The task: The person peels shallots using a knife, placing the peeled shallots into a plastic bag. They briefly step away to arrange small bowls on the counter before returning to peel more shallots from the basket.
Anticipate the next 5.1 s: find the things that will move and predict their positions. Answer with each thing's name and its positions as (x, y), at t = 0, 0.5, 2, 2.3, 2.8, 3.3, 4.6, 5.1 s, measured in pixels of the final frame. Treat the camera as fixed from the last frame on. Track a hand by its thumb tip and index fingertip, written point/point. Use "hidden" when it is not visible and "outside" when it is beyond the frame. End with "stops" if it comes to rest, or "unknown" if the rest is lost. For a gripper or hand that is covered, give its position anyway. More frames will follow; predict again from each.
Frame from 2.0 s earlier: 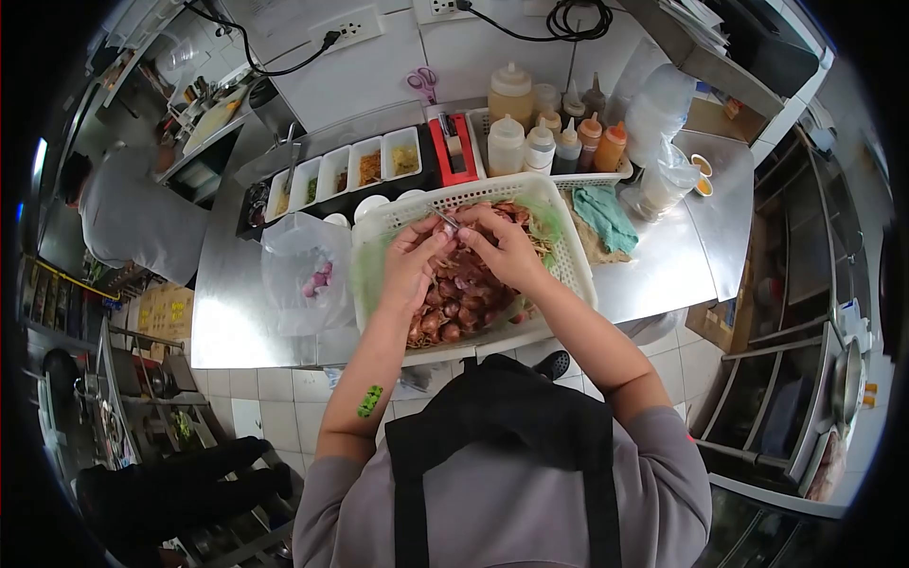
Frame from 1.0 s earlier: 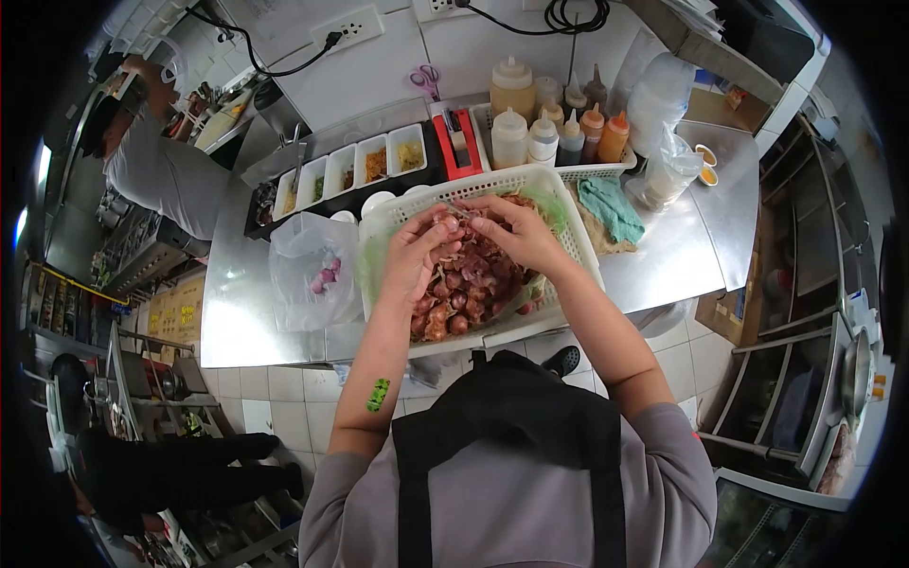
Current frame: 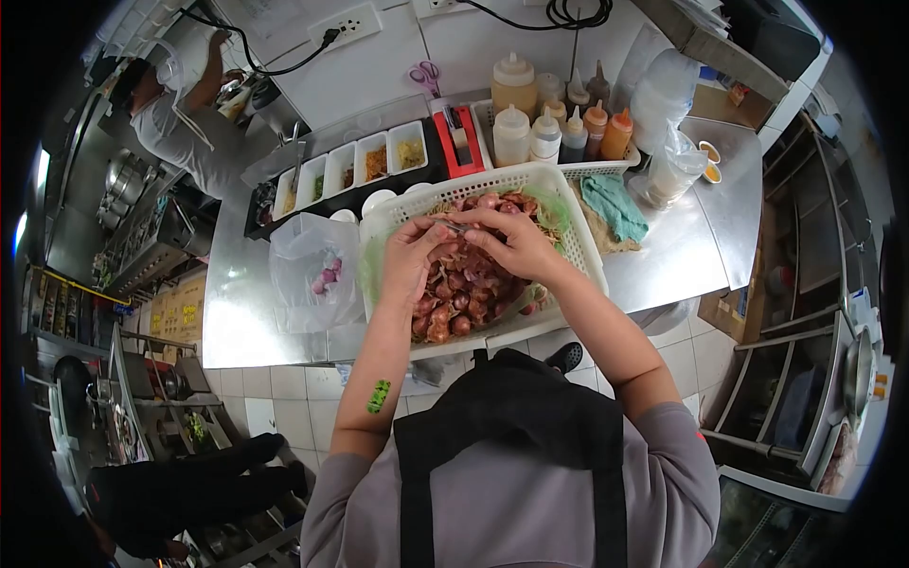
small black-handled paring knife: (463, 227) (469, 213) (459, 222) (458, 225) (468, 214) (465, 217) (478, 208) (457, 228)
small purple shallot: (447, 230) (453, 229) (439, 224) (444, 228) (451, 225) (440, 223) (434, 215) (441, 229)
left hand: (436, 229)/(441, 222) (444, 233)/(446, 213) (433, 224)/(439, 205) (439, 226)/(439, 210) (438, 228)/(446, 205) (439, 225)/(434, 199) (429, 225)/(428, 199) (444, 232)/(434, 215)
right hand: (471, 238)/(456, 218) (477, 223)/(465, 208) (473, 233)/(458, 208) (469, 238)/(455, 213) (478, 221)/(462, 210) (478, 224)/(468, 208) (483, 218)/(484, 205) (467, 240)/(456, 219)

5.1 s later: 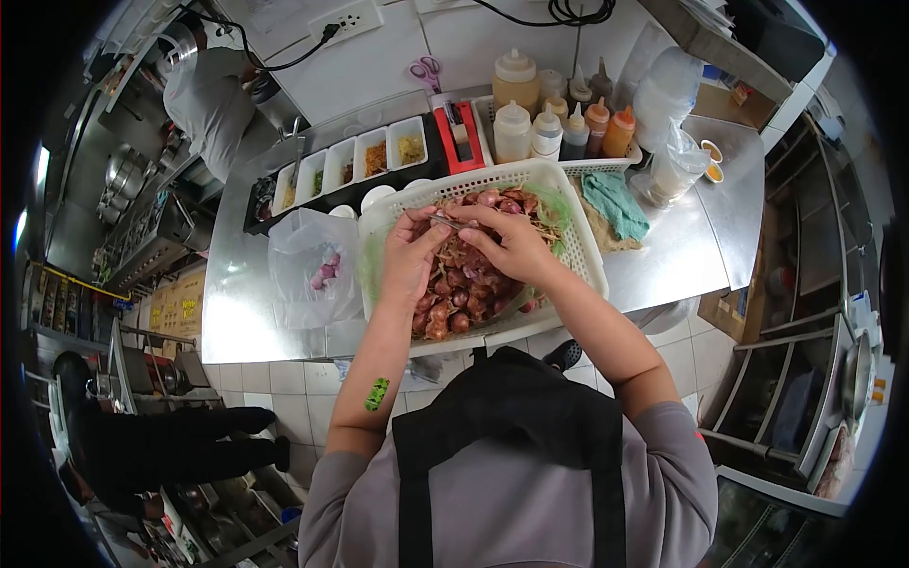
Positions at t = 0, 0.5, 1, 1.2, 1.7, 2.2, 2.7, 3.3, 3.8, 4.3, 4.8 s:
small black-handled paring knife: (456, 224) (463, 213) (470, 210) (459, 226) (464, 219) (457, 222) (450, 229) (468, 209) (451, 229) (465, 214) (461, 216)
small purple shallot: (440, 226) (442, 222) (438, 216) (442, 226) (443, 222) (428, 212) (429, 216) (435, 215) (430, 220) (438, 215) (440, 220)
left hand: (443, 229)/(433, 211) (435, 231)/(435, 205) (426, 220)/(433, 195) (438, 224)/(433, 189) (439, 225)/(433, 187) (416, 218)/(419, 202) (424, 222)/(418, 216) (431, 220)/(427, 215) (428, 223)/(422, 215) (435, 222)/(432, 203) (437, 225)/(433, 200)
right hand: (466, 236)/(455, 215) (473, 225)/(459, 219) (477, 225)/(473, 218) (468, 233)/(458, 214) (474, 227)/(462, 210) (470, 231)/(463, 211) (463, 240)/(445, 210) (474, 219)/(463, 197) (459, 238)/(446, 214) (474, 222)/(464, 201) (470, 227)/(455, 208)

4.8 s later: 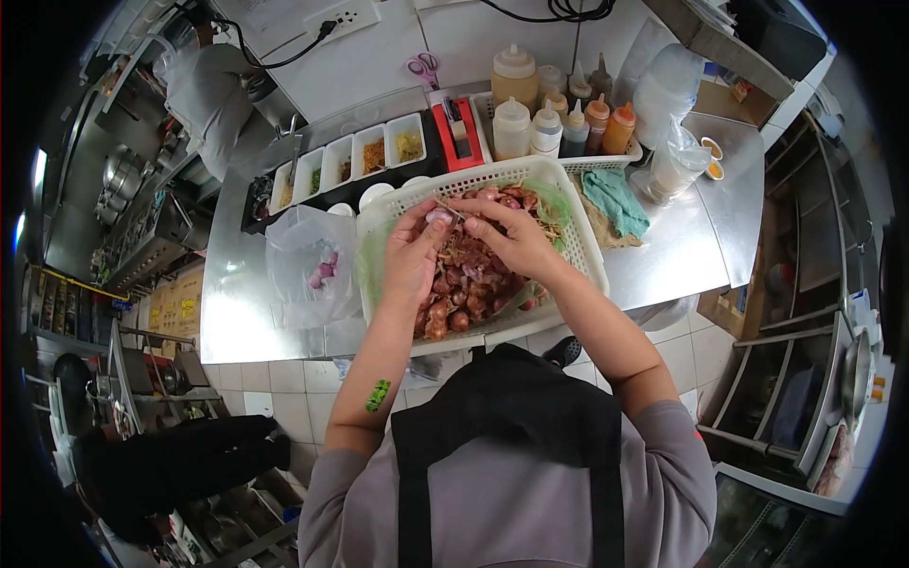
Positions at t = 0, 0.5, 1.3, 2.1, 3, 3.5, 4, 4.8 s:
small black-handled paring knife: (460, 214) (453, 221) (483, 200) (479, 218) (519, 230) stops
small purple shallot: (439, 219) (429, 215) (430, 208) (309, 264) hidden hidden hidden hidden
left hand: (436, 224)/(432, 199) (430, 220)/(416, 189) (425, 215)/(421, 180) (310, 269)/(301, 266) (647, 231)/(644, 211) (617, 196)/(604, 202) (637, 219)/(630, 209) (645, 236)/(631, 242)
right hand: (469, 226)/(454, 207) (467, 232)/(453, 206) (482, 210)/(473, 190) (492, 217)/(491, 211) (747, 318)/(744, 314) (762, 325)/(762, 325) (778, 264)/(780, 250) (755, 161)/(752, 152)

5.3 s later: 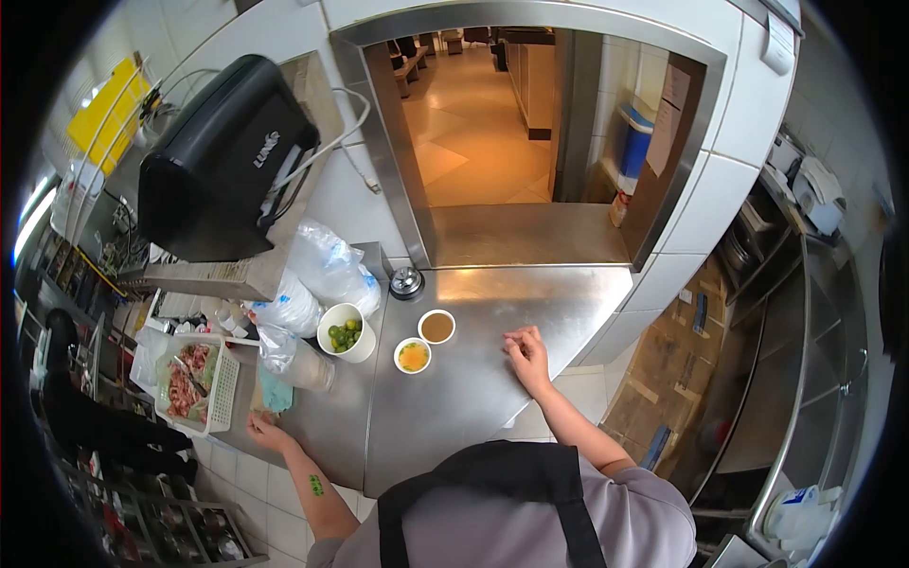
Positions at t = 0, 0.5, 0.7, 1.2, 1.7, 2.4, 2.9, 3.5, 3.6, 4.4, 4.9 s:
small black-handled paring knife: (190, 376) (190, 376) (190, 376) (190, 376) (190, 376) (190, 376) (190, 376) (190, 376) (190, 376) (188, 376) (204, 357)
left hand: (251, 416)/(252, 413) (261, 413)/(264, 410) (267, 410)/(270, 408) (267, 405)/(288, 406) (266, 408)/(294, 411) (250, 422)/(272, 415) (253, 423)/(276, 416) (238, 447)/(246, 435) (223, 460)/(229, 448) (162, 454)/(164, 450) (175, 405)/(174, 396)
right hand: (508, 343)/(507, 340) (513, 340)/(510, 341) (514, 339)/(511, 342) (521, 344)/(519, 346) (520, 343)/(518, 347) (443, 364)/(488, 323) (440, 378)/(479, 329) (494, 346)/(491, 344) (479, 349)/(477, 347) (167, 390)/(172, 387) (183, 379)/(179, 360)

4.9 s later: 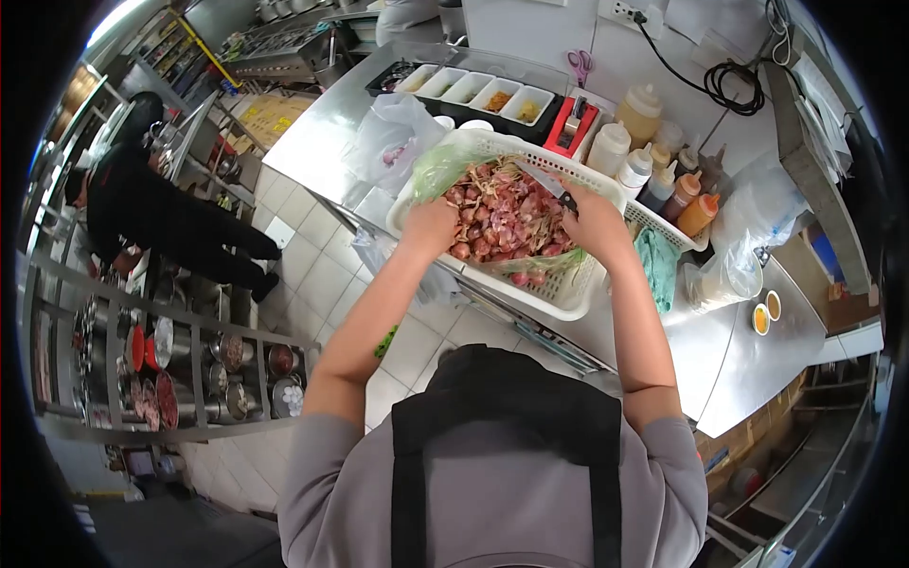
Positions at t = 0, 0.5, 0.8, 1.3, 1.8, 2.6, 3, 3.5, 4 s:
small black-handled paring knife: (558, 192) (493, 237) (475, 225) (536, 188) (509, 198) (516, 197) (539, 186) (511, 202) (507, 205)
reddish-brown shallot: (443, 227) (444, 200) (460, 166) (495, 179) (483, 182) (503, 186) (502, 180) (490, 187) (490, 190)
left hand: (450, 235)/(452, 220) (452, 202)/(442, 198) (457, 166)/(457, 161) (487, 175)/(498, 168) (483, 177)/(496, 172) (497, 185)/(505, 168) (489, 179)/(504, 167) (488, 182)/(499, 173) (495, 190)/(500, 190)
right hand: (573, 219)/(568, 185) (497, 239)/(488, 221) (472, 219)/(469, 200) (530, 194)/(528, 195) (501, 196)/(512, 173) (514, 189)/(514, 193) (535, 181)/(539, 163) (509, 197)/(513, 172) (505, 200)/(513, 190)

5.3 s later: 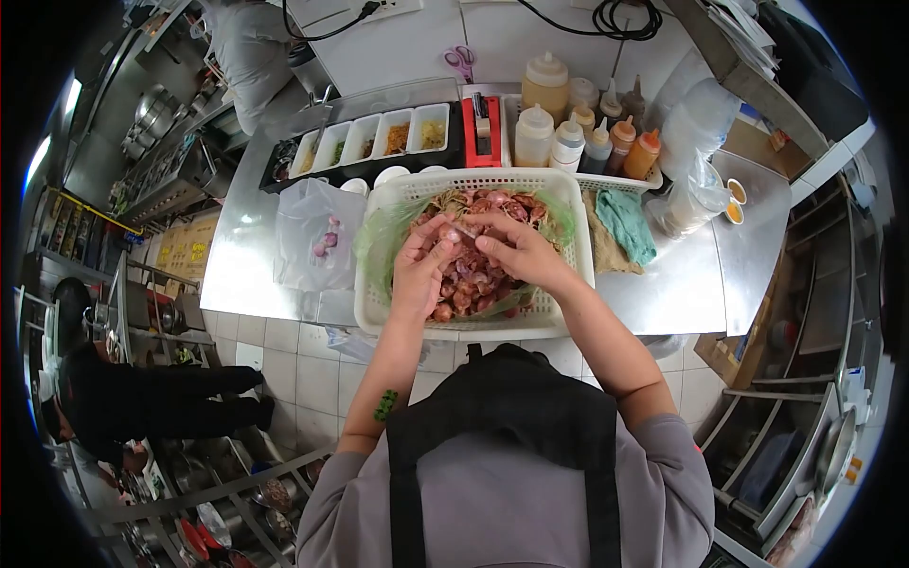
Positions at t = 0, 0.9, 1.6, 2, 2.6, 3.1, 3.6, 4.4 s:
left hand: (446, 243)/(443, 218) (448, 250)/(451, 224) (435, 245)/(443, 221) (444, 245)/(445, 223) (446, 246)/(453, 231) (446, 248)/(450, 227) (447, 248)/(447, 237) (442, 247)/(442, 218)
right hand: (480, 240)/(472, 225) (467, 255)/(460, 237) (488, 230)/(485, 211) (474, 255)/(465, 219) (473, 253)/(464, 238) (482, 240)/(476, 220) (473, 257)/(460, 233) (470, 254)/(455, 231)

